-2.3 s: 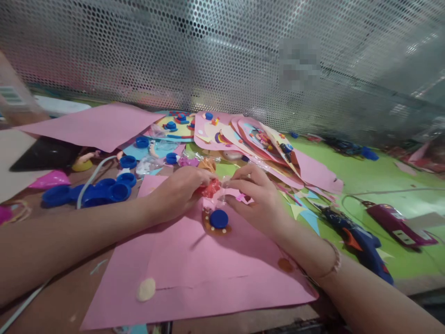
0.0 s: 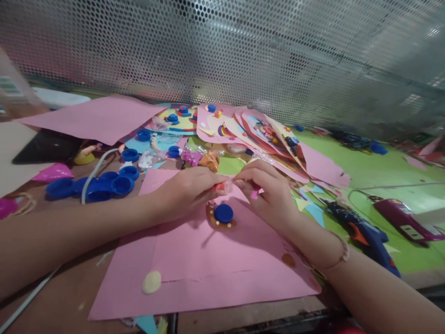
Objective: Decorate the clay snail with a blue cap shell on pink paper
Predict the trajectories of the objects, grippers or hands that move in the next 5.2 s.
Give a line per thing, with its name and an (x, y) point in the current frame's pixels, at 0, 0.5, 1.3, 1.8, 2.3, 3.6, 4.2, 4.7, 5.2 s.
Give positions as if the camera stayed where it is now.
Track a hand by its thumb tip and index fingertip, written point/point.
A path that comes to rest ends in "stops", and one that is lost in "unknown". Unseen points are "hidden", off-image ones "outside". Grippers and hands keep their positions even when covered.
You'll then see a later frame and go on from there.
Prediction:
red clay in clear plastic wrap: (220, 188) (212, 175) (206, 176) (205, 175) (207, 177) (207, 172) (201, 165) stops
pink plastic sculpting tool: (255, 194) (260, 177) (261, 185) (245, 193) (231, 213) (237, 207) (255, 191) (256, 186) (254, 181)
left hand: (221, 186)/(228, 186) (213, 177)/(218, 175) (214, 171)/(207, 184) (214, 171)/(203, 185) (216, 171)/(205, 186) (211, 171)/(213, 176) (166, 177)/(154, 189) (162, 196)/(151, 203) (184, 177)/(171, 189)
right hand: (239, 179)/(234, 187) (233, 179)/(239, 183) (235, 180)/(231, 186) (238, 191)/(231, 200) (231, 204)/(227, 217) (232, 202)/(218, 207) (242, 187)/(228, 195) (245, 183)/(234, 197) (244, 181)/(235, 196)

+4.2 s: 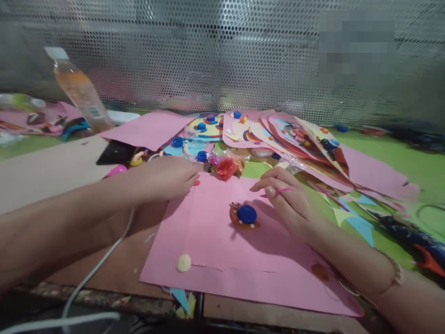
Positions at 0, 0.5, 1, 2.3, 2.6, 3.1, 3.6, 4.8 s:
pink plastic sculpting tool: (280, 191) (281, 186) (279, 182) (286, 177) (289, 177) stops
left hand: (196, 175)/(186, 185) (192, 192)/(183, 197) (212, 176)/(201, 185) (238, 205)/(231, 214) (239, 202)/(232, 210) (241, 204)/(231, 212) (239, 203)/(231, 211) (241, 201)/(230, 205)
right hand: (266, 187)/(252, 194) (269, 183)/(258, 196) (268, 181)/(259, 196) (273, 175)/(271, 193) (276, 175)/(273, 192) stops

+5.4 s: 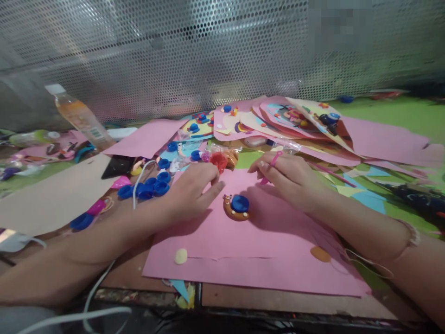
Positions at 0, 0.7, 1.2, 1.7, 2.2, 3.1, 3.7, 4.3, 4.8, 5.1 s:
red clay in clear plastic wrap: (219, 161) (219, 161) (219, 161) (219, 161) (219, 161) (231, 161) (229, 163) (238, 171) (244, 177) (241, 176)
pink plastic sculpting tool: (272, 164) (266, 164) (268, 164) (269, 164) (263, 156) hidden hidden (270, 168) (260, 179) (268, 170)
left hand: (221, 180)/(211, 189) (139, 155)/(132, 152) unknown
right hand: (258, 163)/(254, 179) (257, 163)/(252, 180) (258, 163)/(253, 180) (257, 162)/(255, 180) (257, 160)/(249, 169) (258, 160)/(243, 161) (257, 159)/(245, 162) (248, 170)/(254, 179) (264, 167)/(255, 174) (261, 168)/(260, 177)

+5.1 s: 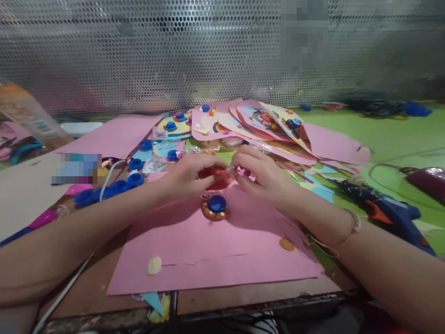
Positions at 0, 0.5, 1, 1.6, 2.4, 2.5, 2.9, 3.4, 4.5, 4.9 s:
red clay in clear plastic wrap: (218, 178) (209, 165) (211, 171) (206, 168) (206, 169) (205, 169) (204, 171) stops
pink plastic sculpting tool: (243, 172) (251, 153) (251, 155) (243, 163) (242, 167) (242, 168) (244, 169) (248, 165) stops
left hand: (218, 175)/(227, 173) (207, 167)/(215, 167) (205, 167)/(211, 166) (226, 173)/(218, 169) (223, 168)/(217, 169) (222, 166)/(217, 168) (219, 170)/(224, 172) (211, 204)/(217, 206) (212, 212)/(220, 212) (210, 216)/(220, 214)
right hand: (237, 170)/(235, 179) (236, 158)/(241, 164) (228, 159)/(233, 168) (219, 171)/(224, 178) (227, 162)/(230, 173) (229, 162)/(228, 172) (232, 154)/(226, 168) (234, 151)/(232, 161) (236, 151)/(232, 161) (237, 151)/(236, 162)

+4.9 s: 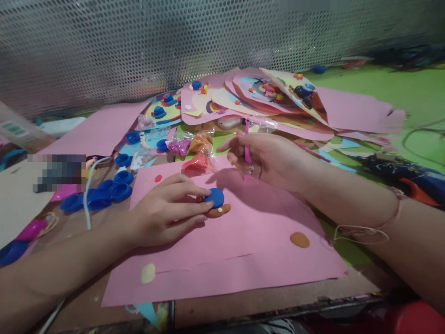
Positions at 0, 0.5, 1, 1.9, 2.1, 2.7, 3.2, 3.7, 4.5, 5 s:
red clay in clear plastic wrap: (195, 165) (195, 165) (195, 165) (195, 165) (195, 165) (195, 165) (191, 161) (192, 155) (194, 159) (198, 159)
pink plastic sculpting tool: (248, 148) (248, 148) (248, 148) (249, 147) (249, 147) (237, 131) (229, 134) (232, 130) (231, 144) (239, 143)
left hand: (205, 216)/(216, 212) (202, 212)/(212, 209) (202, 214)/(212, 213) (202, 215)/(210, 215) (203, 214)/(209, 211) (187, 158)/(193, 146) (202, 170)/(202, 152) (200, 163)/(202, 141) (203, 165)/(207, 143) (207, 163)/(214, 144)
right hand: (232, 134)/(231, 148) (232, 135)/(229, 148) (232, 134)/(226, 149) (234, 134)/(226, 151) (235, 133)/(226, 149) (220, 127)/(223, 146) (211, 147)/(216, 150) (215, 145)/(218, 146) (210, 157)/(203, 151) (211, 151)/(211, 159)

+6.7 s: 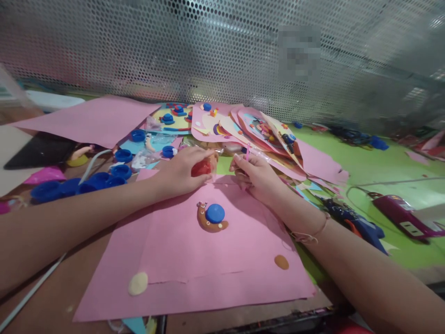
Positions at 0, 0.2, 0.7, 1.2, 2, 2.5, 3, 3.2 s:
pink plastic sculpting tool: (247, 157) (244, 158) (239, 163) (237, 164) (249, 159) (248, 154) stops
left hand: (208, 173)/(214, 154) (216, 172)/(219, 163) (219, 169)/(214, 171) (218, 168)/(217, 170) (229, 192)/(231, 199) (230, 218)/(233, 229) (234, 220)/(239, 228) (234, 220)/(238, 228)
right hand: (230, 152)/(234, 168) (227, 156)/(229, 171) (217, 168)/(219, 179) (223, 164)/(218, 178) (235, 157)/(233, 164) (235, 154)/(236, 165) stops

